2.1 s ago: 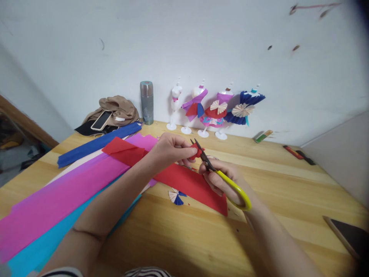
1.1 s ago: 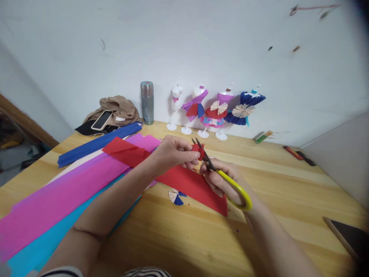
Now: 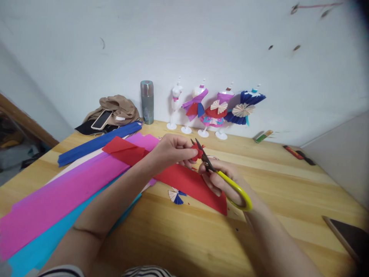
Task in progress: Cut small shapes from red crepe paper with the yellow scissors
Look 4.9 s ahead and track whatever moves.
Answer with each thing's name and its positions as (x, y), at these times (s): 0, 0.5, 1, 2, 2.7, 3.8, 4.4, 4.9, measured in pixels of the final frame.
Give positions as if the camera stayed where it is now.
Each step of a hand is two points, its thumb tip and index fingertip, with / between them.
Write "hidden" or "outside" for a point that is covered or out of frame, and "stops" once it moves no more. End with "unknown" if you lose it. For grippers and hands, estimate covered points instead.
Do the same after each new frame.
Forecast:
small red crepe paper piece: (197, 152) (200, 156) (198, 155) (194, 152) (193, 150) (190, 147) (193, 144) (193, 143)
left hand: (199, 153)/(195, 159) (200, 158)/(196, 162) (198, 157)/(196, 161) (195, 154)/(192, 157) (192, 151)/(189, 156) (190, 149)/(187, 151) (196, 141)/(191, 149) (196, 141)/(191, 151)

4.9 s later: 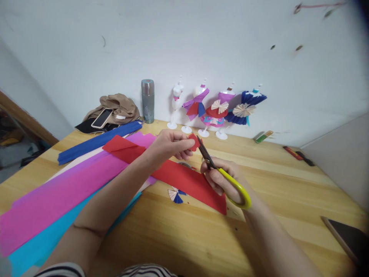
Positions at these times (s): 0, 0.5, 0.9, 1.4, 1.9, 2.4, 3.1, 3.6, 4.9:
left hand: (197, 140)/(192, 150) (195, 145)/(193, 151) (196, 147)/(193, 154) (196, 150)/(192, 156) (198, 149)/(194, 157) (196, 150)/(193, 157) (195, 147)/(189, 155) stops
right hand: (208, 170)/(205, 175) (206, 169)/(203, 176) (206, 171)/(201, 173) (208, 173)/(202, 175) (208, 171)/(203, 175) (209, 173)/(203, 177) (209, 175)/(209, 182) (209, 174)/(206, 180) (208, 170)/(205, 177)

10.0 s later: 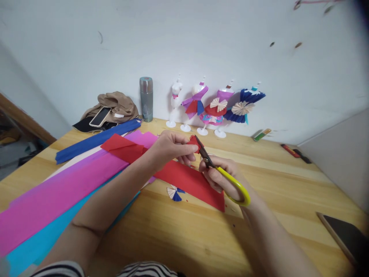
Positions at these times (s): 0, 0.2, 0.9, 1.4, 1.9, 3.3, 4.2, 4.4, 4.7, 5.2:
left hand: (202, 149)/(195, 156) (204, 151)/(195, 157) (199, 148)/(195, 156) (200, 148)/(196, 156) (200, 149)/(194, 156) (195, 154)/(190, 159) (197, 152)/(192, 157) (197, 151)/(192, 156) (200, 151)/(193, 157) (203, 152)/(195, 160)
right hand: (206, 169)/(202, 174) (207, 169)/(203, 173) (208, 169)/(201, 172) (209, 168)/(202, 173) (208, 169)/(203, 174) (209, 175)/(200, 173) (205, 171)/(198, 172) (205, 170)/(198, 172) stops

